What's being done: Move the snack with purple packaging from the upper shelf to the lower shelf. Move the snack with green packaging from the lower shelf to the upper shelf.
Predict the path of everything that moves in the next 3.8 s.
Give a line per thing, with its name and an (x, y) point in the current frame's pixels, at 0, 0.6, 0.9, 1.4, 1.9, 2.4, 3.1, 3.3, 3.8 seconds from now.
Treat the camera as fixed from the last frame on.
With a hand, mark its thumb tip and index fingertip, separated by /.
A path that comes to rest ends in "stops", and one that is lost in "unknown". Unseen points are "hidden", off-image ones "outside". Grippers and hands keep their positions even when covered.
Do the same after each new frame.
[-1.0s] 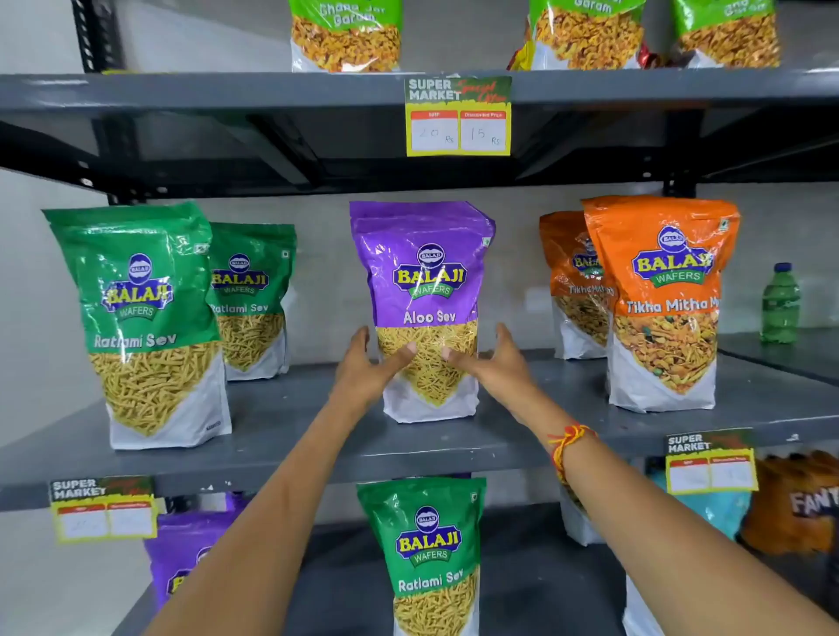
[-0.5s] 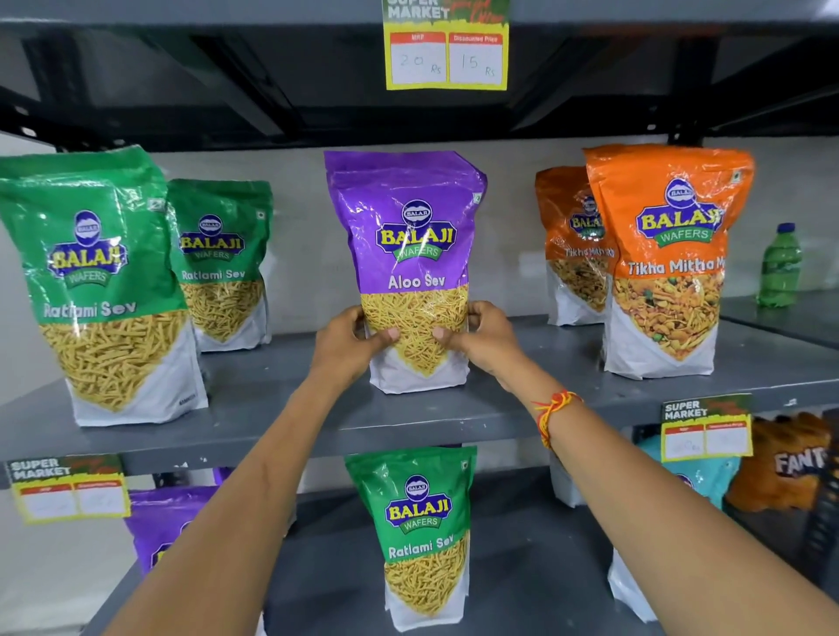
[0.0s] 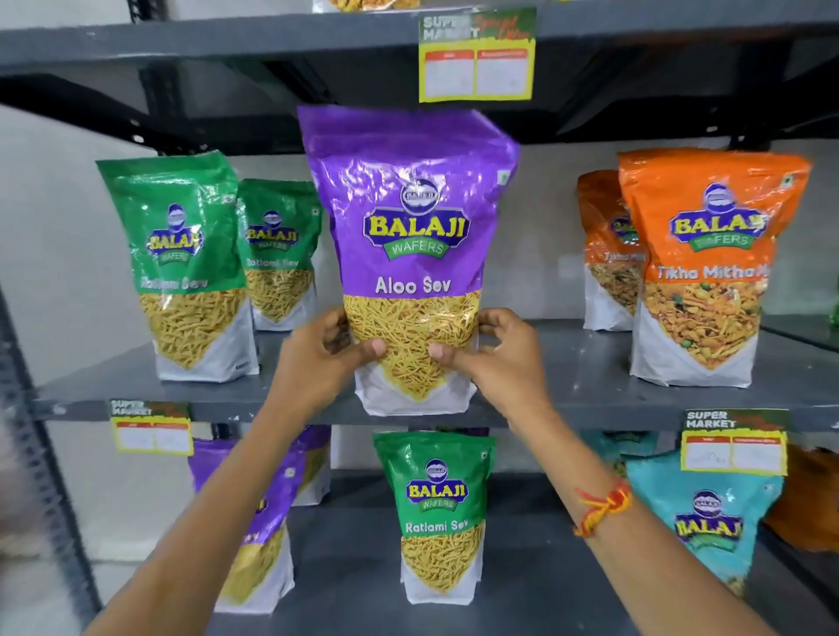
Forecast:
purple Aloo Sev snack bag: (410, 266) (307, 543) (316, 547) (321, 522) (335, 511) stops
green Ratlami Sev snack bag: (438, 518) (438, 518) (438, 518) (438, 518) (438, 518) (461, 528) (468, 358) (448, 252) (444, 269)
left hand: (389, 346)/(377, 317) outside/(260, 609) (313, 635)/(293, 596) (314, 588)/(288, 555) (417, 587)/(385, 546) (452, 585)/(434, 568) (439, 471)/(421, 425) (420, 350)/(407, 318) (422, 326)/(416, 313)
right hand: (426, 349)/(459, 317) outside/(366, 589) (346, 623)/(358, 571) (342, 585)/(361, 541) (453, 541)/(485, 530) (480, 595)/(492, 567) (500, 467)/(509, 428) (480, 346)/(491, 315) (465, 324)/(473, 318)

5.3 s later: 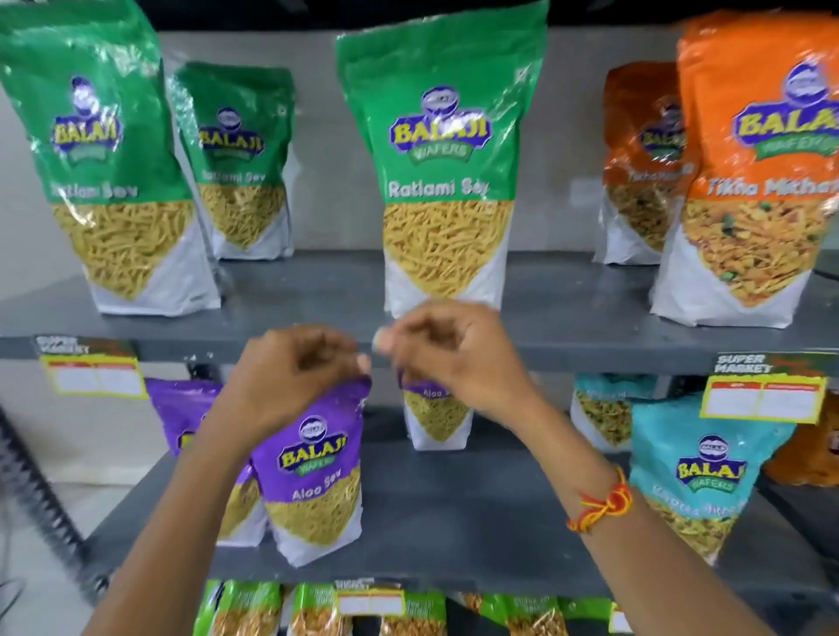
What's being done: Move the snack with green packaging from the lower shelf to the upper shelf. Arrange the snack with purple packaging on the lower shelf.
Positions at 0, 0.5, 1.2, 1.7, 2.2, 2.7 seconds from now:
purple Aloo Sev snack bag: (312, 472) (314, 471) (434, 450) (438, 455) (435, 464) (435, 465)
left hand: (376, 373)/(364, 368) (302, 545)/(279, 517) (413, 495)/(400, 467) (420, 504)/(401, 468) (419, 517)/(407, 491) (419, 513)/(409, 488)
right hand: (379, 342)/(386, 346) (330, 512)/(342, 466) (446, 492)/(452, 468) (451, 510)/(461, 476) (450, 523)/(460, 497) (446, 521)/(461, 501)

